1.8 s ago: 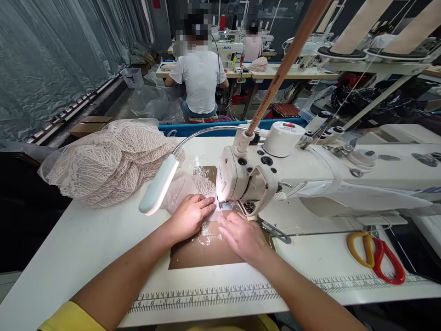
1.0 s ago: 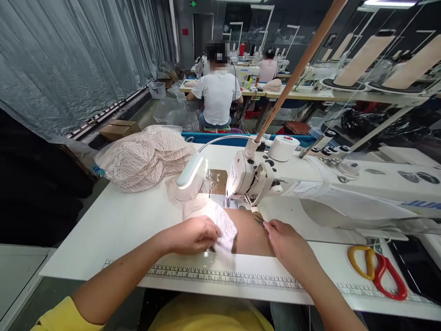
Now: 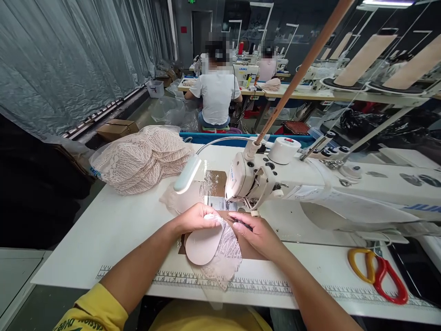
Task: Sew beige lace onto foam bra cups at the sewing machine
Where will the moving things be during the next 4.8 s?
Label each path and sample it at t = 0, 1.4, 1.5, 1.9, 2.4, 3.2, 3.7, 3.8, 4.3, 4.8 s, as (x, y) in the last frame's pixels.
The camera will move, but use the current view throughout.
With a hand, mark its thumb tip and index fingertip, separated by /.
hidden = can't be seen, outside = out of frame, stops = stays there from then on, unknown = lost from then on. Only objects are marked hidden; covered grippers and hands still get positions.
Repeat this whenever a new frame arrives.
beige lace bra with foam cups: (205, 234) (208, 242) (212, 240) (212, 241) (217, 240) (224, 257) (221, 258) (221, 258) (222, 263) (222, 256)
black thread snips: (241, 222) (234, 229) (239, 229) (244, 235) (247, 228) (225, 223) (230, 224) (229, 226) stops
left hand: (223, 224)/(221, 225) (220, 237)/(220, 229) (210, 224)/(211, 216) (212, 241)/(215, 236) (199, 203)/(200, 197) (213, 222)/(211, 222) (193, 227)/(190, 225) (192, 223)/(187, 223) (211, 233)/(209, 228) (198, 220)/(194, 221)
right hand: (235, 223)/(227, 213) (226, 230)/(223, 228) (230, 230)/(229, 233) (235, 240)/(237, 242) (239, 231)/(232, 227) (217, 225)/(224, 231) (222, 227)/(220, 224) (220, 230)/(217, 222) (220, 230)/(220, 234) (220, 227)/(225, 237)

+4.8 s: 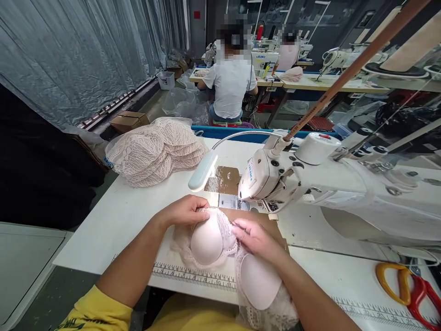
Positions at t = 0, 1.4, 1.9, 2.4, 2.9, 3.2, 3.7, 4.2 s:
beige lace bra with foam cups: (234, 257) (237, 264) (236, 265) (240, 263) (238, 258) (223, 261) (109, 142) (149, 143)
black thread snips: (240, 228) (239, 226) (237, 226) (246, 224) (297, 267) (270, 245) (170, 151) hidden
left hand: (209, 217)/(205, 218) (232, 230)/(223, 236) (233, 228)/(226, 233) (214, 228)/(216, 225) (215, 205)/(216, 215) (216, 239)/(212, 230) (58, 151)/(68, 160) (149, 153)/(150, 139)
right hand: (232, 227)/(237, 237) (231, 225)/(230, 228) (230, 229)/(227, 218) (234, 223)/(234, 226) (281, 268)/(290, 274) (256, 242)/(258, 252) (162, 150)/(158, 150) (188, 148)/(185, 142)

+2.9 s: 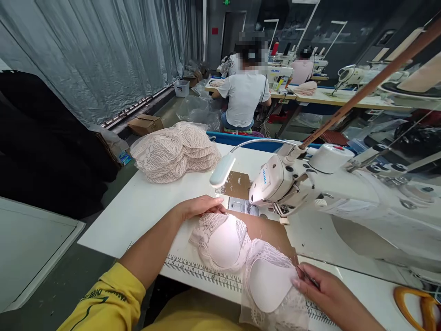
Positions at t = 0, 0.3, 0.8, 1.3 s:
beige lace bra with foam cups: (247, 260) (233, 259) (146, 140) (170, 144)
black thread snips: (307, 277) (280, 248) (194, 152) hidden
left hand: (227, 206)/(227, 216) (227, 237)/(223, 229) (110, 144)/(113, 152) (171, 152)/(172, 140)
right hand: (290, 275)/(299, 283) (267, 244)/(268, 255) (187, 150)/(183, 150) (205, 151)/(202, 145)

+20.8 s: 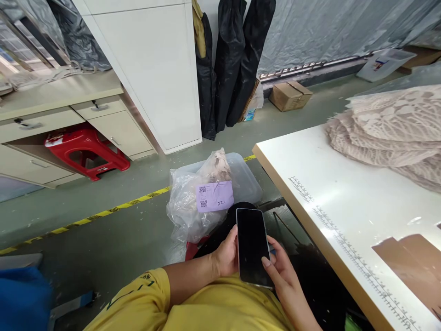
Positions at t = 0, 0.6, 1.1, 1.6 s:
black smartphone: (254, 247) (231, 238) (223, 235) (220, 233)
left hand: (236, 223)/(264, 240) (216, 218)/(246, 239) (214, 220)/(234, 229) (213, 217)/(233, 225)
right hand: (264, 254)/(263, 236) (259, 261)/(254, 245) (226, 260)/(218, 249) (235, 246)/(229, 232)

